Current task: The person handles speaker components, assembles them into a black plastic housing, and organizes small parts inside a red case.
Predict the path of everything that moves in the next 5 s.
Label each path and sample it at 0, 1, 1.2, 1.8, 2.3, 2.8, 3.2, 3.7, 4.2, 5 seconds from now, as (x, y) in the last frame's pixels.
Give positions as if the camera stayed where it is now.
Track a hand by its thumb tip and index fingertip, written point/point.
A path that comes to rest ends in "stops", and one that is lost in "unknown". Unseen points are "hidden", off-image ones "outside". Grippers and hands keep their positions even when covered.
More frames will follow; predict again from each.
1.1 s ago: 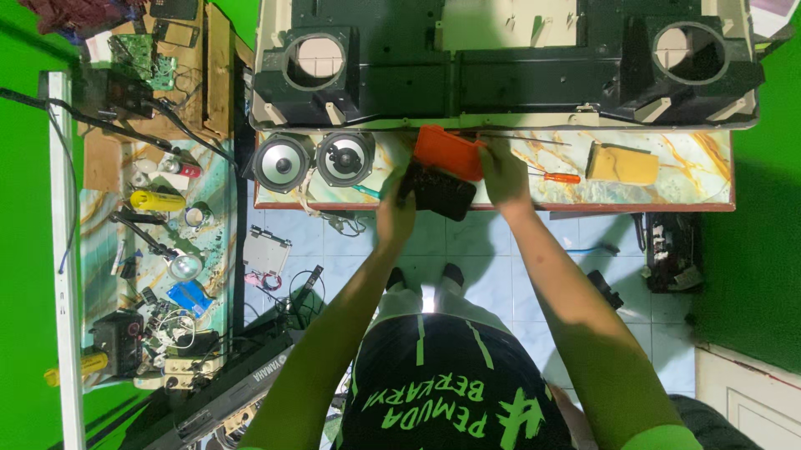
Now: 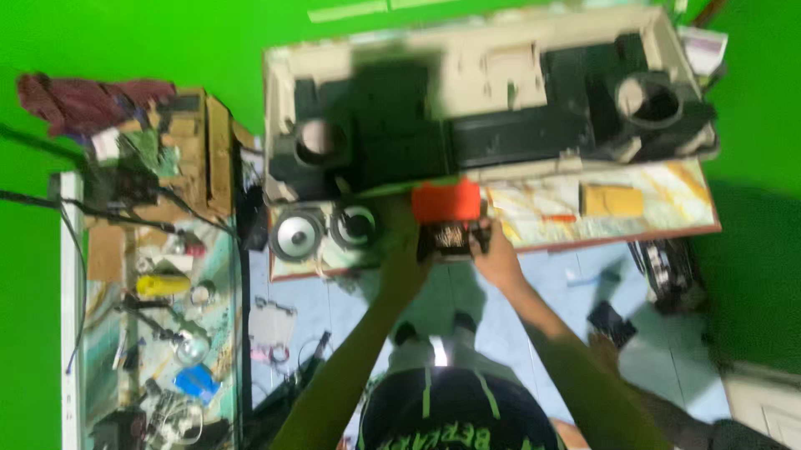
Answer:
left hand: (438, 253)/(414, 216) (433, 256)/(425, 228) (439, 257)/(434, 234) (433, 254)/(435, 243) (433, 253)/(434, 248) (431, 253)/(432, 250) (434, 251)/(437, 246) (438, 253)/(440, 237) (456, 226)/(451, 218) (459, 220)/(456, 213)
right hand: (474, 235)/(483, 219) (473, 235)/(476, 217) (454, 240)/(447, 233) (448, 245)/(446, 242) (444, 242)/(442, 238) (441, 240)/(439, 237) (444, 242)/(442, 239) (452, 235)/(448, 231) (463, 218)/(455, 222) (470, 219)/(463, 220)

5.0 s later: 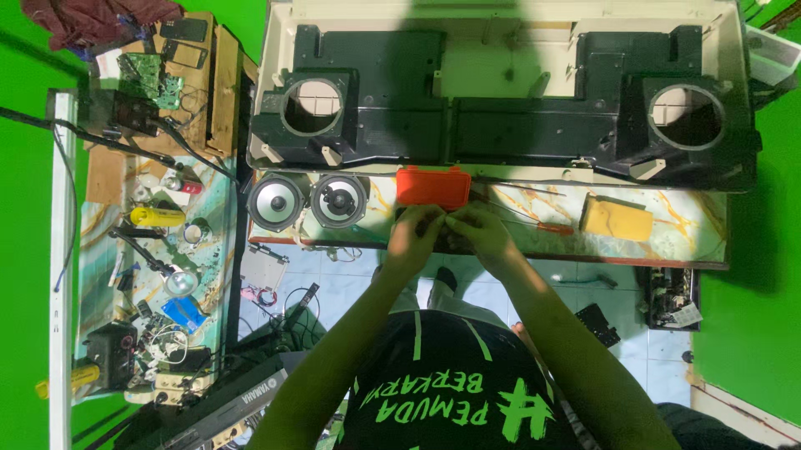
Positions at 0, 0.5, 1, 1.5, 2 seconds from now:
small metal screw: (446, 215) (448, 212) (440, 194) (437, 190) (476, 186)
left hand: (439, 220)/(438, 211) (442, 220)/(443, 210) (432, 198)/(433, 191) (429, 182)/(429, 176) (459, 190)/(458, 183)
right hand: (453, 220)/(446, 219) (452, 220)/(448, 217) (443, 203)/(438, 197) (440, 191)/(437, 184) (478, 191)/(474, 190)

